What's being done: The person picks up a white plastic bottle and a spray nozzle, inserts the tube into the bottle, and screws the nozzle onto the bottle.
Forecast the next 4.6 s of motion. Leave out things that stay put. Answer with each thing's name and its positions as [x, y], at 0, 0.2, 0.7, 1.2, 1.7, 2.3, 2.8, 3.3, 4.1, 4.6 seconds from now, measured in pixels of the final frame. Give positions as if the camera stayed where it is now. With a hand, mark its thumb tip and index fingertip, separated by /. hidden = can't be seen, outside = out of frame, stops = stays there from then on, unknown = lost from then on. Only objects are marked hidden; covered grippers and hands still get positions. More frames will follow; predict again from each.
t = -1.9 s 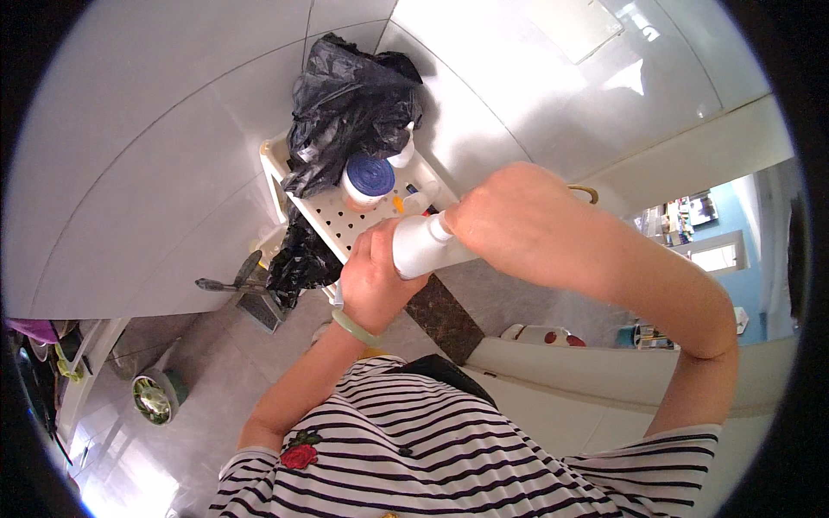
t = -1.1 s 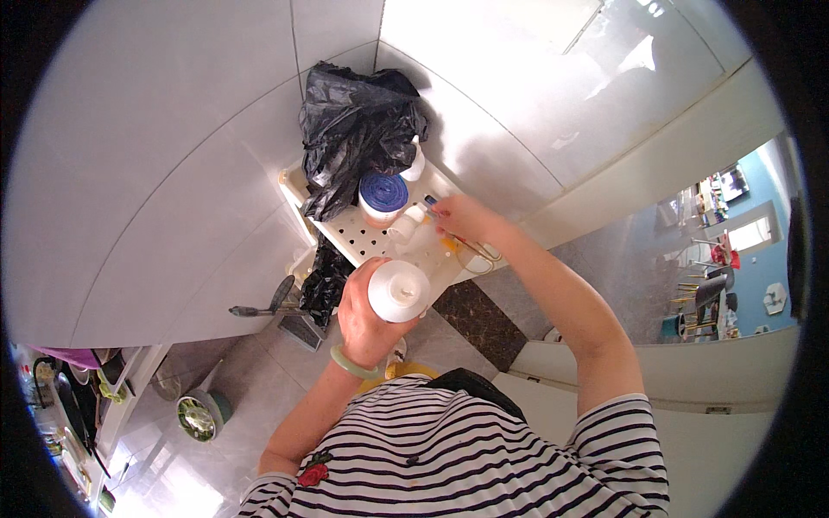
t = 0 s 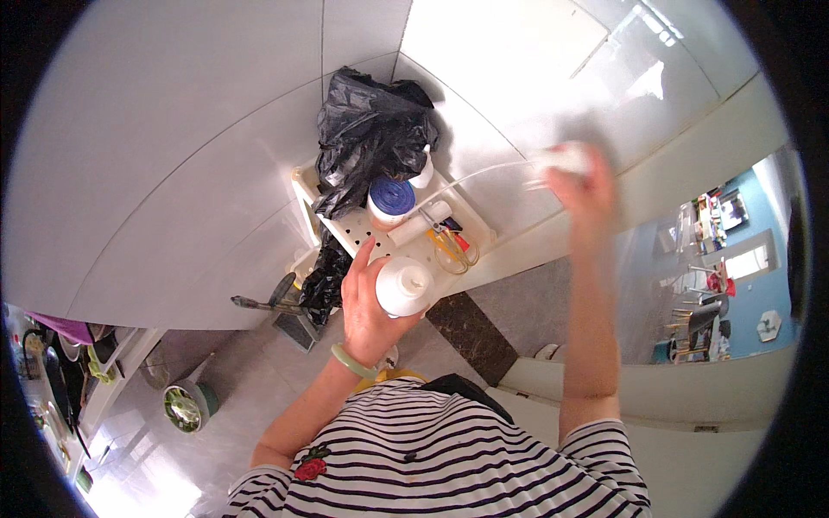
white plastic bottle: [402, 289] [407, 286] [408, 282] [410, 281] [412, 281] [415, 278] [415, 277] [403, 289] [406, 286] [415, 285]
white spray nozzle with tube: [565, 162] [694, 209] [655, 240] [654, 239] [665, 235] [642, 178] [654, 198] [454, 287] [445, 294] [445, 294]
gold-handled scissors: [444, 243] [444, 243] [444, 243] [444, 243] [444, 243] [444, 243] [444, 243] [444, 243] [451, 231] [515, 284]
right hand: [534, 154]/[550, 128] [666, 200]/[676, 158] [631, 239]/[649, 186] [628, 240]/[647, 186] [642, 238]/[659, 186] [638, 206]/[617, 149] [652, 205]/[636, 161] [437, 267]/[444, 246] [447, 226]/[441, 196] [554, 292]/[525, 259]

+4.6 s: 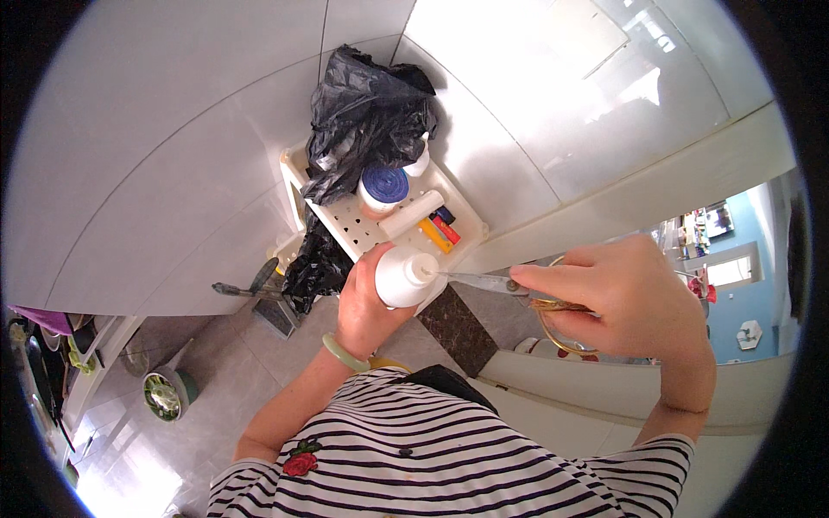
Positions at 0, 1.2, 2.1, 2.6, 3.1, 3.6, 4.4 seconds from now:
white plastic bottle: [403, 278] [387, 274] [398, 270] [406, 268] [400, 271] [383, 281] [310, 285]
gold-handled scissors: [525, 289] [453, 319] [439, 220] stops
left hand: [407, 277]/[377, 226] [400, 266]/[363, 225] [405, 266]/[366, 223] [408, 267]/[375, 222] [410, 267]/[372, 222] [399, 274]/[359, 229] [340, 274]/[283, 238]
right hand: [550, 294]/[524, 259] [456, 319]/[437, 290] [439, 227]/[442, 210] [424, 224]/[430, 214] [431, 226]/[434, 221] [430, 236]/[415, 227] [415, 256]/[421, 232]

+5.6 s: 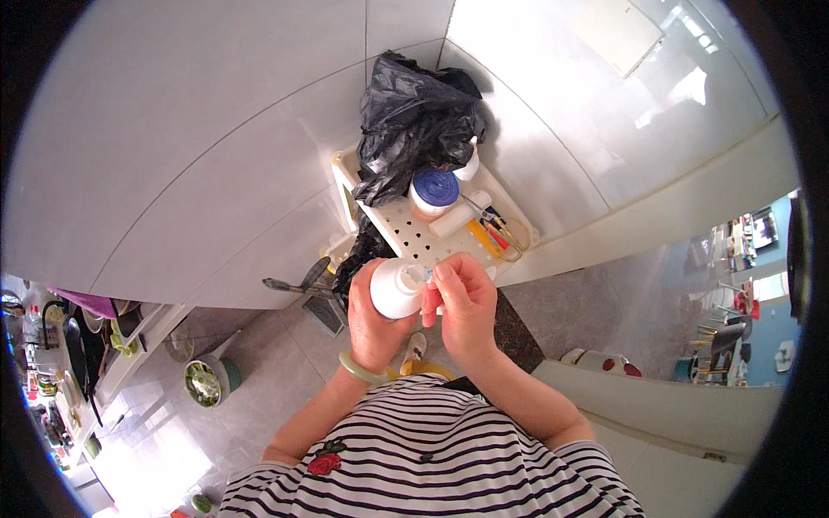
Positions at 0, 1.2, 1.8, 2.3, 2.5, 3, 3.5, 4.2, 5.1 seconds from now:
white plastic bottle: [395, 289] [361, 278] [358, 277] [375, 277] [373, 279] [377, 285] [405, 299] [464, 329] [608, 374]
white spray nozzle with tube: [479, 289] [479, 289] [581, 268] [612, 317] [596, 317] [534, 334] [367, 314] [502, 345] [693, 375]
left hand: [409, 284]/[367, 242] [380, 272]/[331, 232] [376, 272]/[325, 232] [383, 273]/[343, 230] [379, 273]/[342, 232] [376, 279]/[343, 238] [401, 297]/[372, 246] [457, 332]/[451, 272] [603, 386]/[621, 344]
right hand: [428, 246]/[424, 263] [479, 269]/[489, 247] [569, 267]/[583, 222] [610, 330]/[625, 249] [599, 327]/[608, 246] [567, 326]/[548, 244] [446, 290]/[413, 242] [531, 322]/[517, 236] [652, 374]/[661, 349]

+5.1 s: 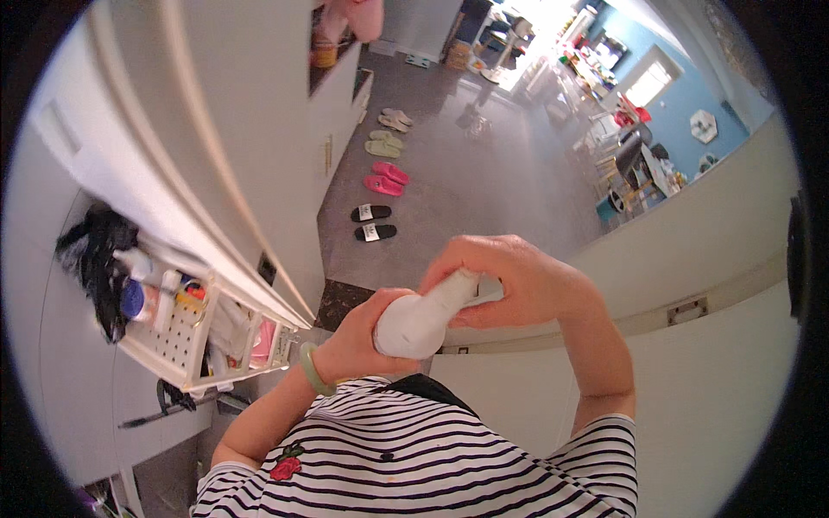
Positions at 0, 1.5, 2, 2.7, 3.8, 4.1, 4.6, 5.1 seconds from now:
white plastic bottle: [408, 328] [519, 116] [547, 125] [592, 157] [651, 248] [652, 269] [662, 327] [656, 388]
white spray nozzle with tube: [460, 287] [544, 93] [577, 119] [617, 159] [667, 263] [668, 282] [675, 343] [668, 404]
left hand: [408, 348]/[404, 280] [521, 118]/[520, 106] [543, 121]/[559, 125] [590, 160]/[601, 152] [649, 251]/[661, 253] [648, 274]/[662, 279] [659, 333]/[670, 339] [652, 391]/[662, 399]
right hand: [445, 302]/[420, 264] [539, 94]/[545, 81] [575, 111]/[575, 98] [614, 147]/[632, 152] [670, 251]/[683, 267] [670, 274]/[683, 291] [678, 333]/[687, 357] [676, 393]/[676, 415]

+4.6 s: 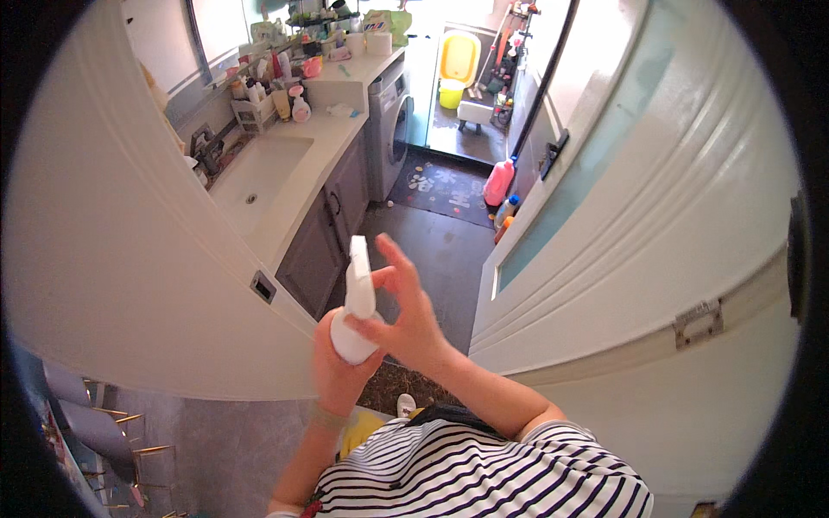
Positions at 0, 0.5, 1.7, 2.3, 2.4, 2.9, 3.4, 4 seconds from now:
white plastic bottle: [354, 335] [408, 214] [460, 106] [463, 82] [465, 78] [477, 67] [479, 52] [482, 35]
white spray nozzle with tube: [360, 278] [426, 160] [475, 79] [477, 61] [481, 69] [487, 54] [484, 43] [490, 30]
left hand: [374, 328]/[332, 291] [418, 215]/[392, 179] [462, 110]/[448, 90] [467, 86]/[456, 69] [468, 83]/[458, 67] [480, 68]/[475, 61] [477, 49]/[482, 49] [478, 33]/[489, 42]
right hand: [345, 300]/[378, 217] [410, 167]/[440, 132] [459, 81]/[476, 68] [468, 60]/[482, 56] [478, 60]/[488, 57] [486, 55]/[482, 54] [497, 43]/[495, 44] [483, 26]/[476, 29]

